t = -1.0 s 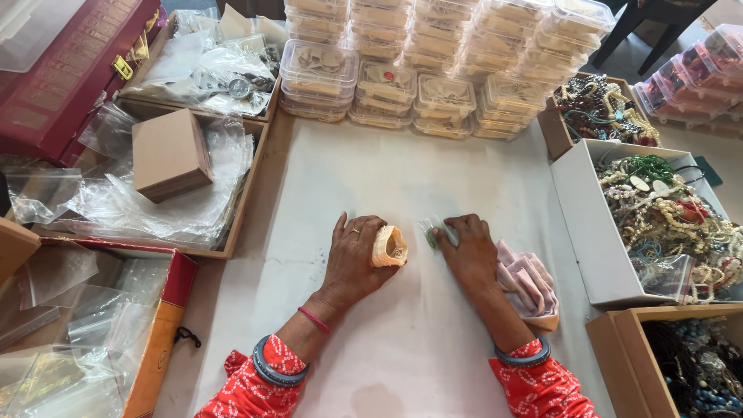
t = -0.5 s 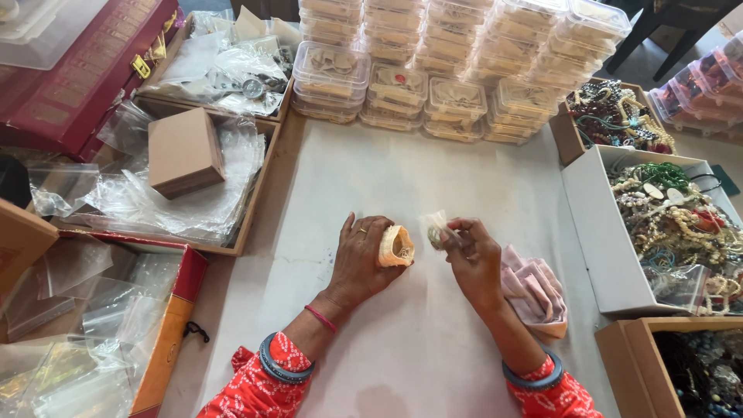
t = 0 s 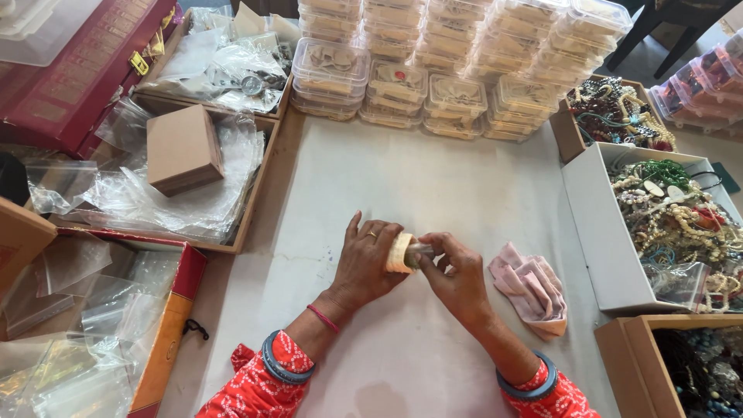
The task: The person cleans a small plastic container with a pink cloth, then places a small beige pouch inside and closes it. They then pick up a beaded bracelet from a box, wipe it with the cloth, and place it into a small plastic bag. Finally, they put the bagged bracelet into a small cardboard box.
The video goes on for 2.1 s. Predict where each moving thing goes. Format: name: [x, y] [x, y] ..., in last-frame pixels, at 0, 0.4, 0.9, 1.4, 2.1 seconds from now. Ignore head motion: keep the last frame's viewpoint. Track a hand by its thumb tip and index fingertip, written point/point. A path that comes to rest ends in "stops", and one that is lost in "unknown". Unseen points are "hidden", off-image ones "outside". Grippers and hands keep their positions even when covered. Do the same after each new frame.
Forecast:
small beige fabric pouch: [399, 252] [401, 257] [403, 252] [415, 249] [407, 256]
left hand: [412, 268]/[400, 228] [413, 270]/[404, 231] [408, 271]/[406, 216] [404, 261]/[404, 227] [401, 228]/[405, 195]
right hand: [420, 255]/[422, 239] [409, 261]/[410, 254] [403, 262]/[399, 257] [426, 240]/[426, 213] [429, 252]/[429, 244]

